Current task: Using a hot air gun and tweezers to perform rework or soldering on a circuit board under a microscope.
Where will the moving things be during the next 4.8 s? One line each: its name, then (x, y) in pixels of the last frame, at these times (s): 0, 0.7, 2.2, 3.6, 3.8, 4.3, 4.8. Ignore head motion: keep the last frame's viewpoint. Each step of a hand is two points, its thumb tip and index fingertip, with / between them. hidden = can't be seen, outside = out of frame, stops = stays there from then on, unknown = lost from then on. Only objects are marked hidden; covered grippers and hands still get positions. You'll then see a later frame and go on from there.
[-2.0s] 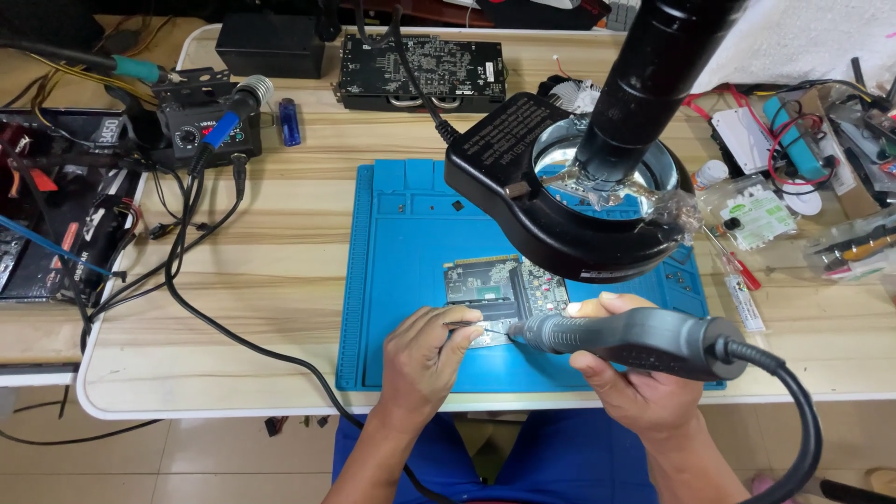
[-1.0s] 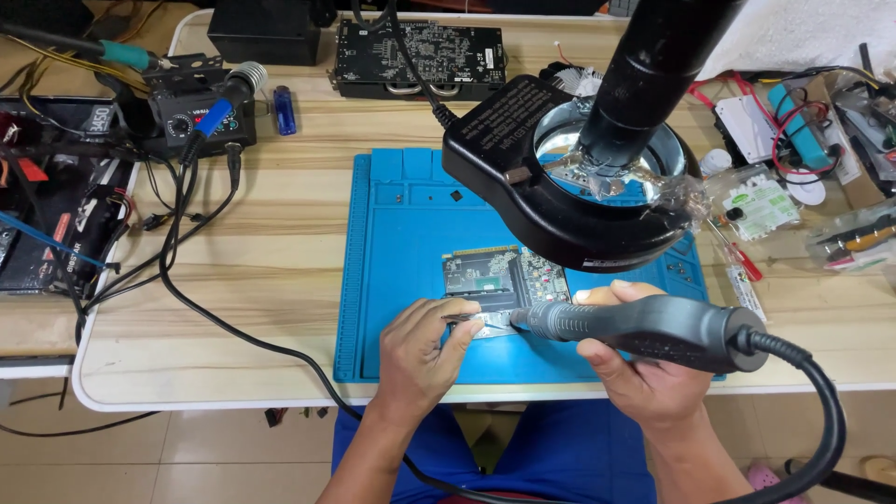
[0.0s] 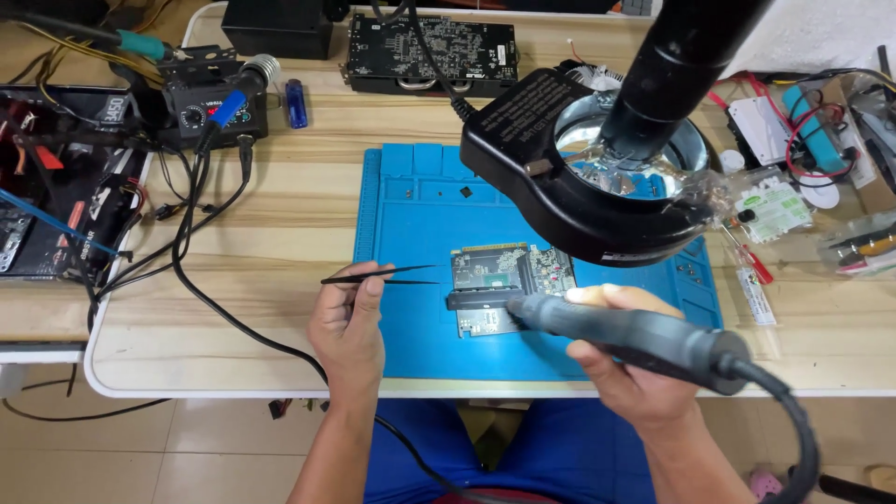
left hand: (374, 280)/(375, 271) (371, 278)/(371, 267) (374, 282)/(376, 272) (381, 284)/(382, 273) (384, 286)/(388, 278) stops
right hand: (576, 349)/(606, 292) (582, 354)/(614, 293) (591, 356)/(620, 298) (590, 361)/(619, 298) (591, 360)/(618, 299) (593, 356)/(625, 293) (587, 358)/(610, 298)

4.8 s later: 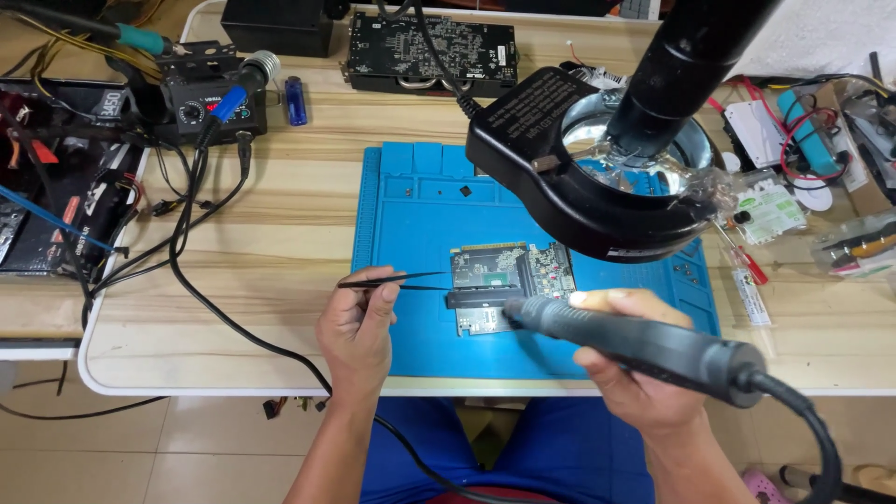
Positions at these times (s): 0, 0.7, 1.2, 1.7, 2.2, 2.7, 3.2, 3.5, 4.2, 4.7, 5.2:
dark grey hot air gun: (637, 342) (633, 338) (641, 336) (647, 341) (632, 342) (624, 342) (641, 340) (633, 343) (640, 347) (637, 346) (659, 347)
black tweezers: (393, 281) (396, 286) (396, 286) (403, 288) (400, 287) (401, 287) (397, 286) (398, 287) (406, 291) (410, 292) (440, 311)
left hand: (389, 285)/(391, 275) (395, 291)/(396, 277) (393, 291)/(394, 277) (407, 293)/(406, 281) (401, 291)/(404, 280) (406, 293)/(401, 315) (398, 288)/(405, 297) (396, 288)/(403, 299) (412, 295)/(409, 322) (415, 297)/(417, 313) (447, 318)/(448, 302)
right hand: (585, 358)/(608, 298) (584, 361)/(608, 297) (587, 353)/(614, 290) (593, 353)/(626, 292) (581, 361)/(604, 295) (573, 365)/(607, 297) (588, 362)/(624, 300) (580, 366)/(612, 303) (588, 364)/(624, 305) (586, 361)/(617, 304) (605, 357)/(642, 303)

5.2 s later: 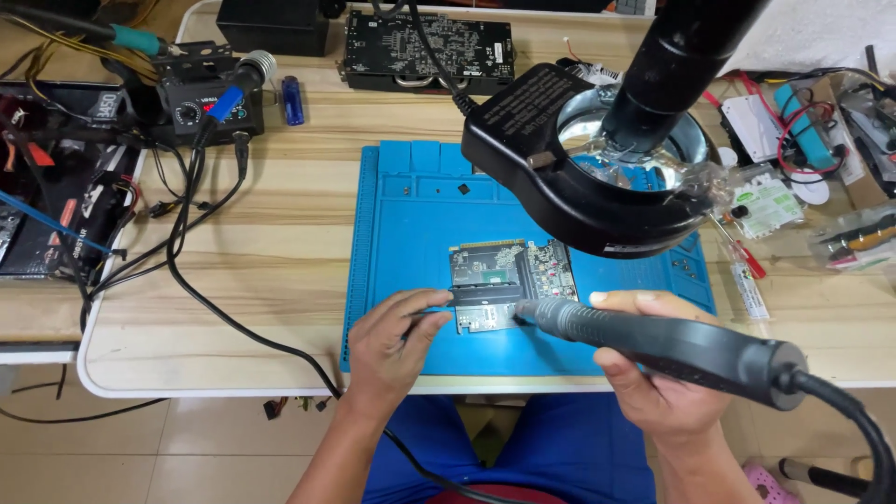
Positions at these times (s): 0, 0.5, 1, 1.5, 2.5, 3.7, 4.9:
dark grey hot air gun: (658, 343) (650, 340) (649, 339) (643, 337) (630, 342) (640, 339) (638, 327)
black tweezers: (440, 309) (465, 313) (472, 313) (475, 311) (474, 309) (450, 304) (363, 277)
left hand: (446, 316)/(447, 301) (476, 319)/(472, 300) (483, 317)/(480, 303) (485, 315)/(483, 302) (483, 313)/(482, 301) (458, 310)/(458, 303) (355, 281)/(359, 270)
right hand: (605, 354)/(641, 299) (598, 354)/(631, 299) (596, 355)/(630, 299) (588, 351)/(625, 296) (581, 356)/(612, 302) (591, 355)/(625, 299) (582, 348)/(621, 294)

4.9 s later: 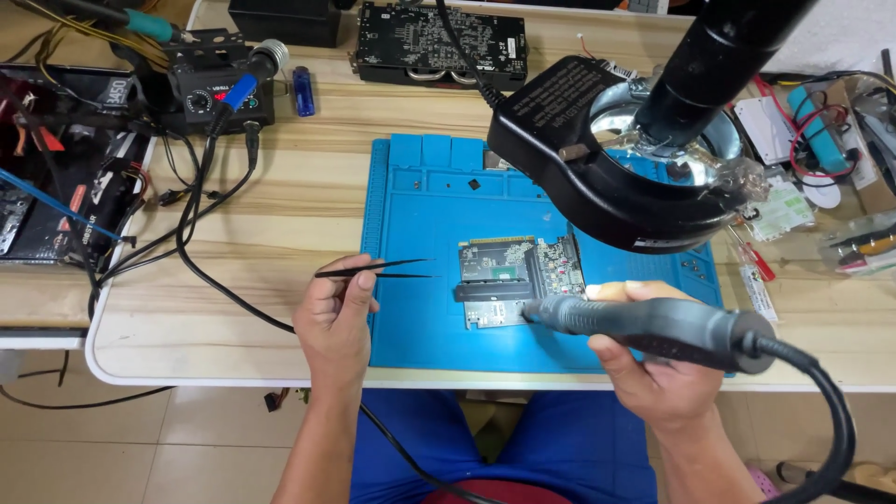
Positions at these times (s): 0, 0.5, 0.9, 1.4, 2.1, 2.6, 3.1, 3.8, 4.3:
dark grey hot air gun: (650, 323) (633, 333) (645, 329) (643, 334) (642, 336) (651, 338) (629, 343) (641, 339) (628, 342)
black tweezers: (372, 269) (377, 268) (380, 269) (382, 268) (371, 270) (376, 271) (396, 282) (402, 286) (403, 287)
left hand: (364, 272)/(368, 262) (371, 271)/(375, 263) (376, 273)/(380, 268) (380, 272)/(378, 265) (359, 274)/(357, 268) (369, 273)/(366, 264) (401, 285)/(396, 262) (412, 292)/(409, 285) (414, 292)/(406, 304)
right hand: (593, 343)/(633, 290) (582, 348)/(604, 294) (594, 346)/(626, 291) (592, 346)/(621, 290) (590, 354)/(615, 297) (596, 349)/(622, 293) (579, 360)/(599, 304) (592, 355)/(621, 300) (581, 360)/(599, 306)

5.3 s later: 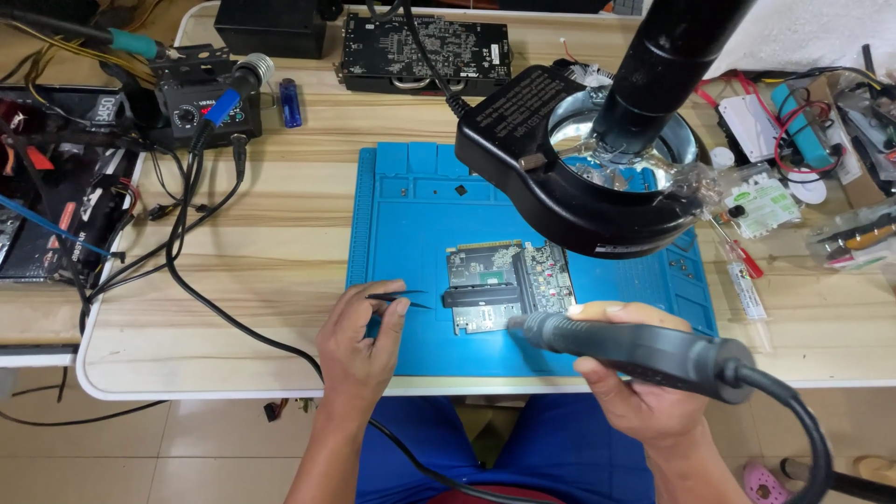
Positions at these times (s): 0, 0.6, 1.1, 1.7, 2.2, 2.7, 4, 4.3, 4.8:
dark grey hot air gun: (631, 349) (621, 351) (613, 351) (640, 349) (647, 337) (643, 339) (637, 349) stops
black tweezers: (396, 297) (401, 299) (402, 299) (410, 303) (476, 313) (476, 313) (479, 305) stops
left hand: (403, 302)/(398, 314) (411, 305)/(404, 302) (409, 306)/(406, 300) (417, 310)/(416, 293) (483, 319)/(484, 305) (485, 319)/(484, 305) (484, 310)/(483, 308) stops
right hand: (583, 364)/(605, 313) (572, 365)/(595, 311) (571, 368)/(598, 313) (590, 362)/(619, 311) (599, 348)/(632, 298) (592, 354)/(625, 301) (586, 362)/(610, 310) (591, 362)/(618, 308) (590, 362)/(618, 310)

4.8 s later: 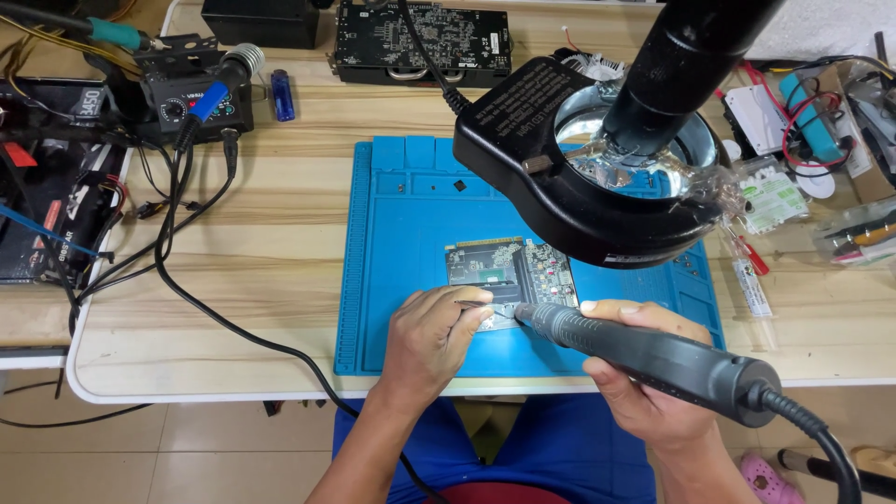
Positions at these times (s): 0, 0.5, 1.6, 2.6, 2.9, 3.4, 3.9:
dark grey hot air gun: (647, 353) (635, 351) (638, 325) (647, 331) (640, 334) (612, 359) (606, 354)
black tweezers: (479, 304) (478, 306) (477, 303) (479, 304) (458, 301) (386, 297) (384, 294)
left hand: (483, 308)/(486, 305) (481, 307)/(483, 306) (483, 307)/(482, 305) (481, 307)/(483, 304) (467, 306)/(437, 336) (392, 300)/(386, 319) (390, 297)/(389, 302)
right hand: (592, 365)/(622, 311) (585, 364)/(606, 309) (586, 343)/(621, 289) (594, 345)/(626, 291) (587, 349)/(612, 292) (562, 369)/(595, 316) (564, 366)/(586, 315)

